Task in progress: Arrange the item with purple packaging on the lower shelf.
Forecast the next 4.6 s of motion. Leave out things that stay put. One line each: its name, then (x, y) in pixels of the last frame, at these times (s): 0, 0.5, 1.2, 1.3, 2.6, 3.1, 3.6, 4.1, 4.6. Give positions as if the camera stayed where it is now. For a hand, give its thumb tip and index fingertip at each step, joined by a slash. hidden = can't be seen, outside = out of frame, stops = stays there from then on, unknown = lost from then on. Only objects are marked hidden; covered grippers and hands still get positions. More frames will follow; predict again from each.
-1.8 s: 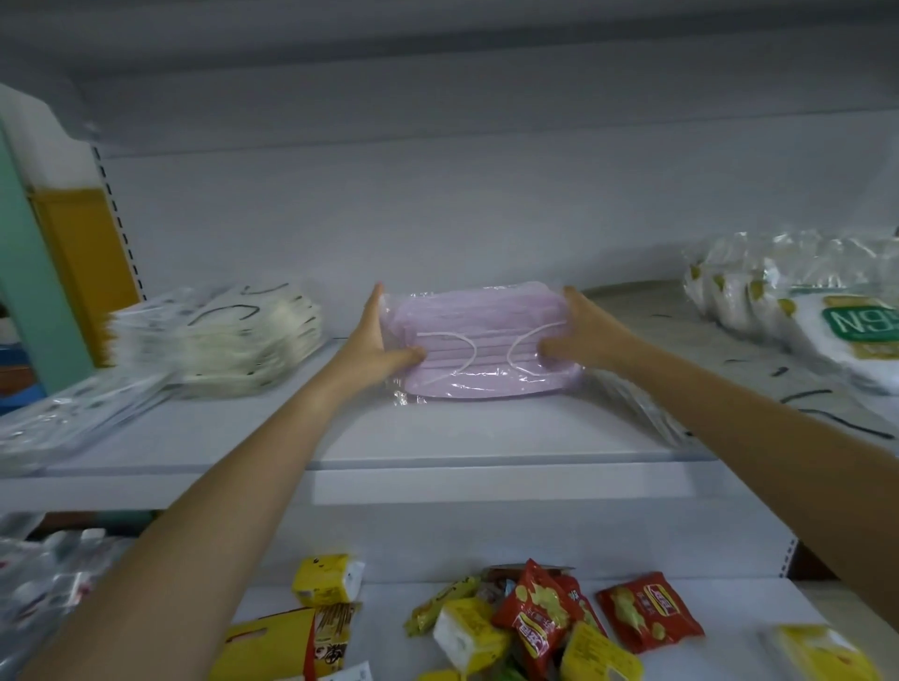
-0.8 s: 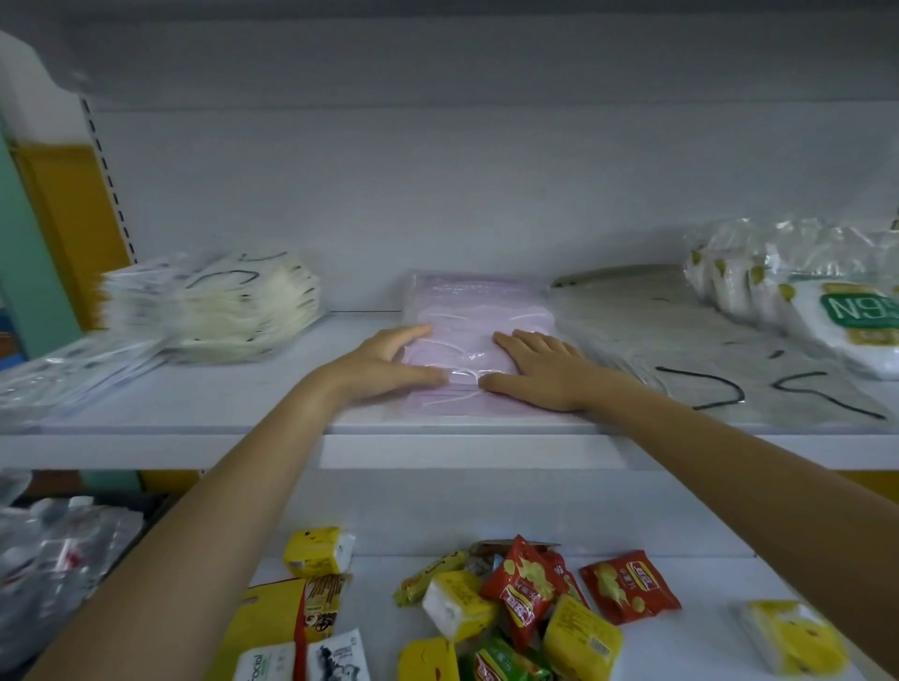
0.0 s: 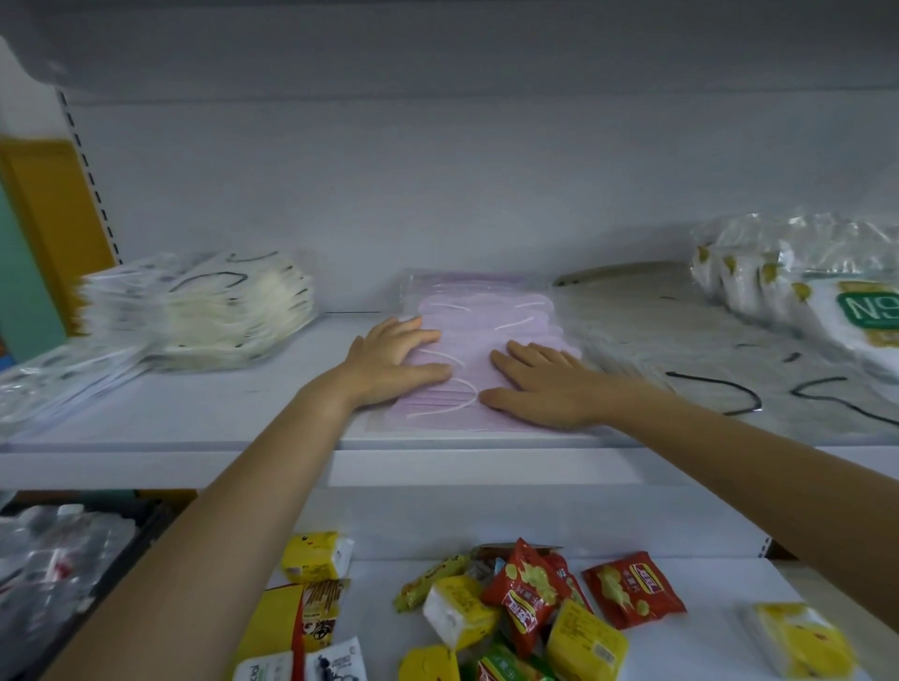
stack of purple packaged masks: (478, 354) (478, 351) (497, 366) (498, 366) (494, 357) (495, 361) (494, 362) (493, 364) (481, 353)
left hand: (457, 375)/(443, 335) (467, 382)/(456, 336) (496, 401)/(489, 378) (499, 403)/(496, 357) (489, 394)/(496, 341) (492, 366)/(488, 348) (500, 379)/(478, 352) (490, 379)/(479, 338) (418, 321)/(422, 327)
right hand: (480, 392)/(488, 346) (483, 375)/(487, 321) (532, 351)/(509, 346) (532, 345)/(508, 337) (531, 381)/(513, 342) (506, 347)/(503, 346) (515, 328)/(525, 348) (490, 343)/(480, 308) (527, 395)/(497, 355)

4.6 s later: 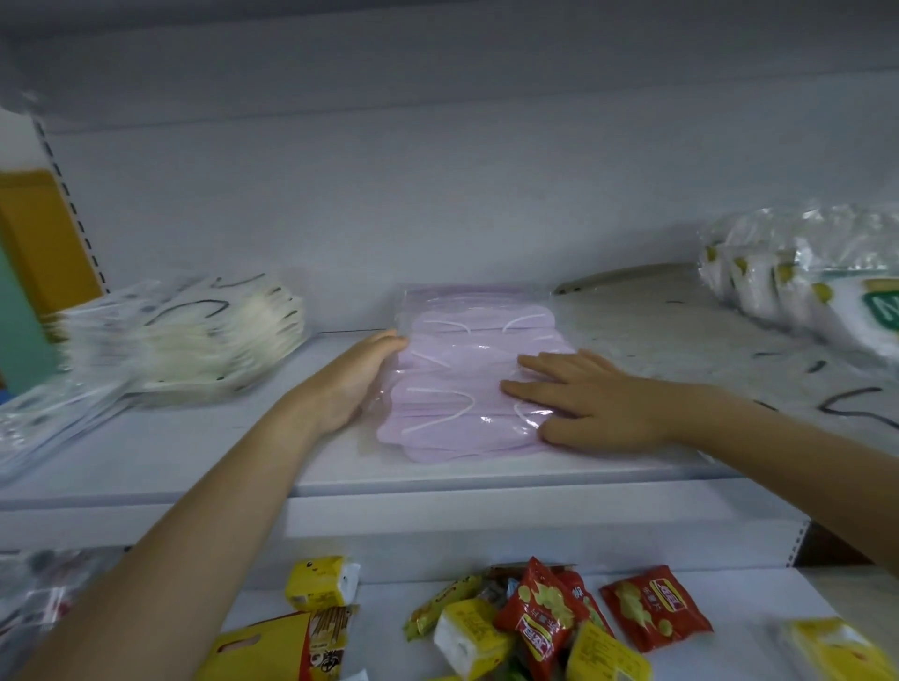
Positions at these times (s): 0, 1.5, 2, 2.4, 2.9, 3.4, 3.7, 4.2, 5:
stack of purple packaged masks: (478, 376) (477, 330) (474, 355) (479, 354) (484, 360) stops
left hand: (409, 344)/(413, 350) (421, 400)/(417, 399) (428, 459)/(408, 399) (422, 465)/(425, 396) (469, 427)/(461, 412) (469, 427)/(467, 439) (467, 415)/(466, 422) stops
right hand: (529, 422)/(495, 377) (503, 421)/(483, 366) (512, 423)/(489, 358) (505, 412)/(498, 353) (503, 377)/(460, 368) (493, 345)/(482, 342) (490, 343)/(466, 335) (505, 317)/(504, 332) (466, 350)/(471, 329)

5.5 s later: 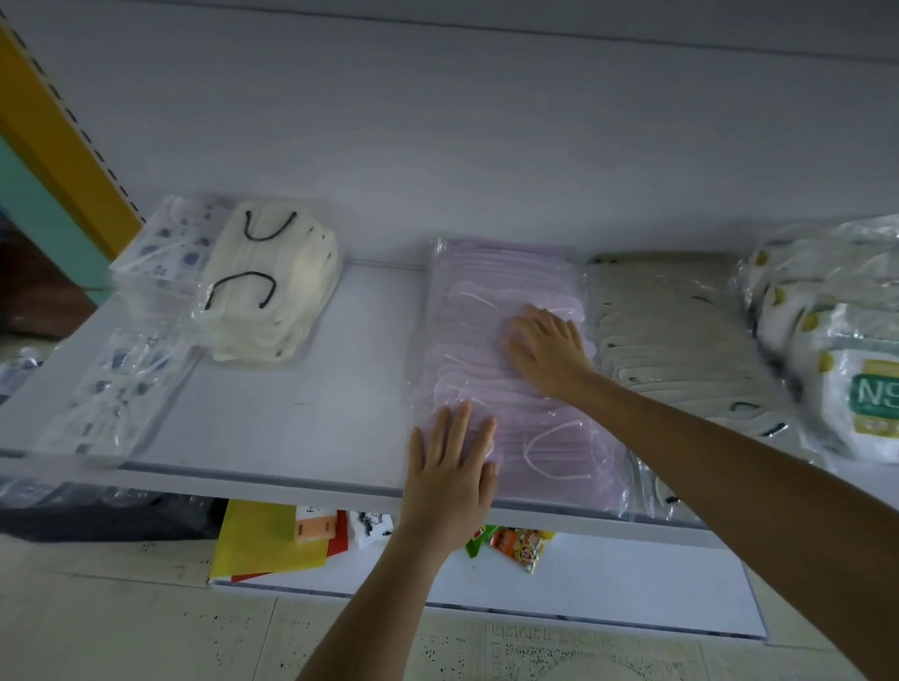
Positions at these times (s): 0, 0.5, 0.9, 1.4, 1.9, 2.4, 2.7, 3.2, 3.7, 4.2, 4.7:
left hand: (490, 446)/(482, 427) (488, 447)/(481, 426) (486, 449)/(482, 428) (484, 483)/(476, 447) (496, 451)/(474, 448) (510, 469)/(496, 446) (495, 417)/(492, 376) (472, 391)/(437, 340) (470, 367)/(437, 335) (483, 459)/(479, 385) (495, 449)/(475, 382)
right hand: (511, 338)/(512, 319) (548, 307)/(528, 294) (501, 342)/(494, 318) (499, 385)/(493, 355) (539, 357)/(539, 367) (531, 346)/(532, 302) (508, 437)/(528, 375) (550, 400)/(587, 355) (555, 359)/(583, 318) (540, 504)/(545, 462) (544, 492)/(539, 439)

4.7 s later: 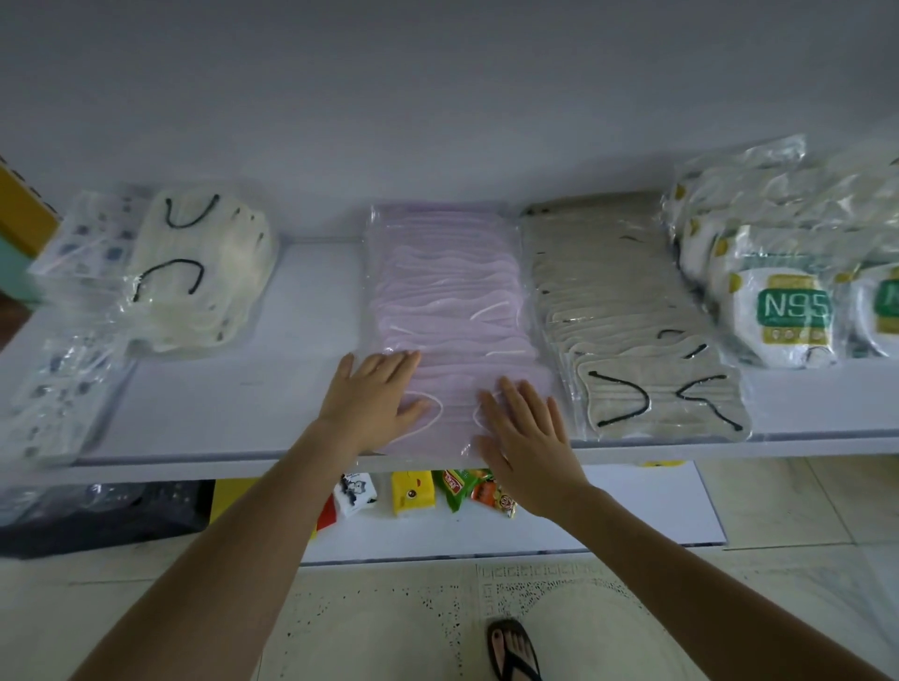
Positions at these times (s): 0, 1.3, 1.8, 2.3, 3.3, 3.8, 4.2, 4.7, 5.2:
stack of purple packaged masks: (449, 330) (450, 328) (450, 328) (449, 328) (453, 332) (454, 332) (447, 327) (444, 328) (460, 313)
left hand: (433, 401)/(416, 342) (434, 428)/(434, 356) (430, 414)/(442, 375) (426, 420)/(425, 382) (431, 396)/(434, 376) (430, 397)/(432, 377) (429, 410)/(434, 382) (431, 391)/(423, 333) (303, 330)/(286, 290)
right hand: (476, 431)/(480, 388) (497, 355)/(499, 327) (501, 312)/(482, 310) (483, 346)/(475, 322) (436, 294)/(449, 259) (427, 282)/(442, 248) (431, 331)/(437, 283) (471, 426)/(484, 408) (359, 351)/(364, 295)

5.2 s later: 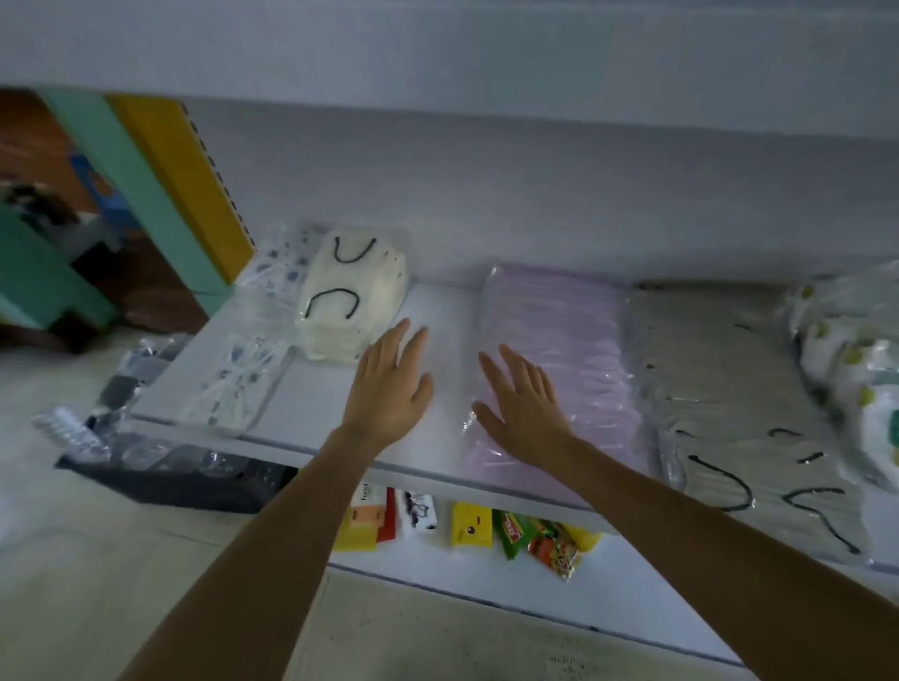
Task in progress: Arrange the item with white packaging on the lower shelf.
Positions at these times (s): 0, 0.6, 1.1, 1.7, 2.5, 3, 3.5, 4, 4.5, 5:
stack of white packaged masks with black loops: (350, 286) (350, 286) (339, 282) (360, 396) (370, 395) (374, 388) (371, 397) (367, 394) (366, 386) (360, 402)
left hand: (434, 367)/(420, 329) (286, 362)/(286, 300) (315, 362)/(318, 308) (316, 396)/(300, 346) (314, 392)/(331, 345) (298, 392)/(313, 341) (302, 409)/(321, 322) (297, 402)/(295, 339) (305, 399)/(303, 353) (299, 400)/(296, 367)
right hand: (473, 392)/(483, 344) (319, 318)/(366, 294) (318, 298)/(357, 305) (389, 407)/(394, 340) (391, 401)/(413, 351) (401, 405)/(422, 345) (403, 411)/(419, 361) (405, 401)/(422, 378) (399, 394)/(414, 360) (340, 312)/(373, 320)

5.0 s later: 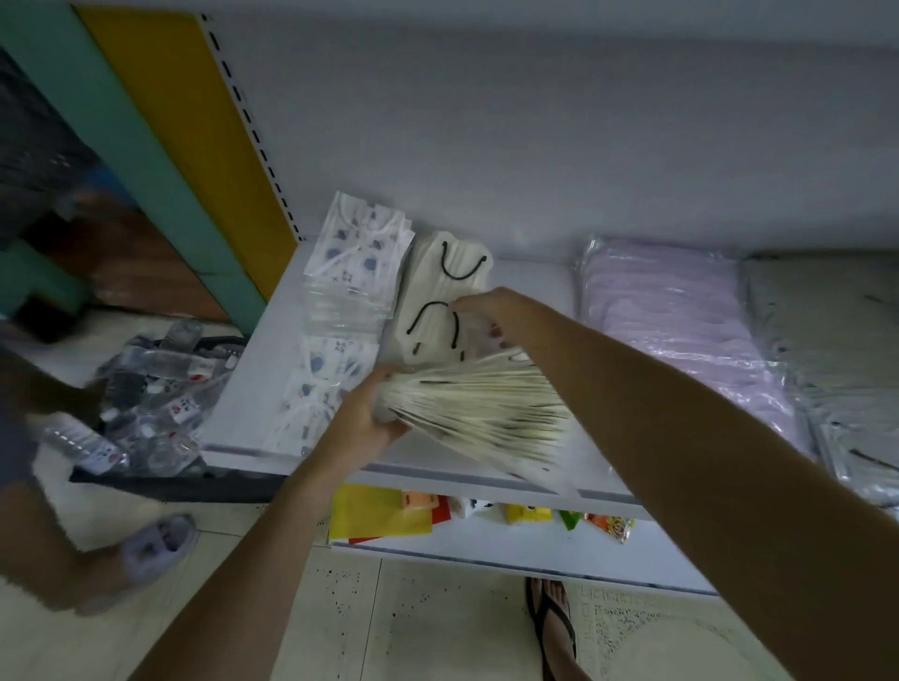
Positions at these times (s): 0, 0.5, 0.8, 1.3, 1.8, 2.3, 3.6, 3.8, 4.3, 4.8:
stack of white packaged masks with black loops: (485, 411) (477, 418) (488, 411) (496, 395) (506, 381) (506, 394) (507, 336) (497, 335) (502, 331) (502, 263)
smaller stack of white packaged masks with black loops: (444, 295) (437, 295) (473, 274) (476, 339) hidden hidden hidden hidden hidden hidden
left hand: (421, 417)/(415, 380) (424, 419)/(421, 383) (425, 413)/(418, 382) (449, 406)/(366, 305) (451, 397)/(433, 325) (451, 387)/(447, 307) (451, 338)/(476, 297) (454, 348)/(474, 287) (452, 347)/(485, 289) (455, 270)/(480, 189)
right hand: (445, 306)/(471, 310) (423, 307)/(465, 288) (491, 299)/(494, 200) (522, 355)/(497, 267) (558, 331)/(553, 303) (583, 472)/(549, 340) (554, 360)/(545, 229) (546, 360)/(542, 259) (554, 344)/(568, 257) (554, 269)/(585, 219)

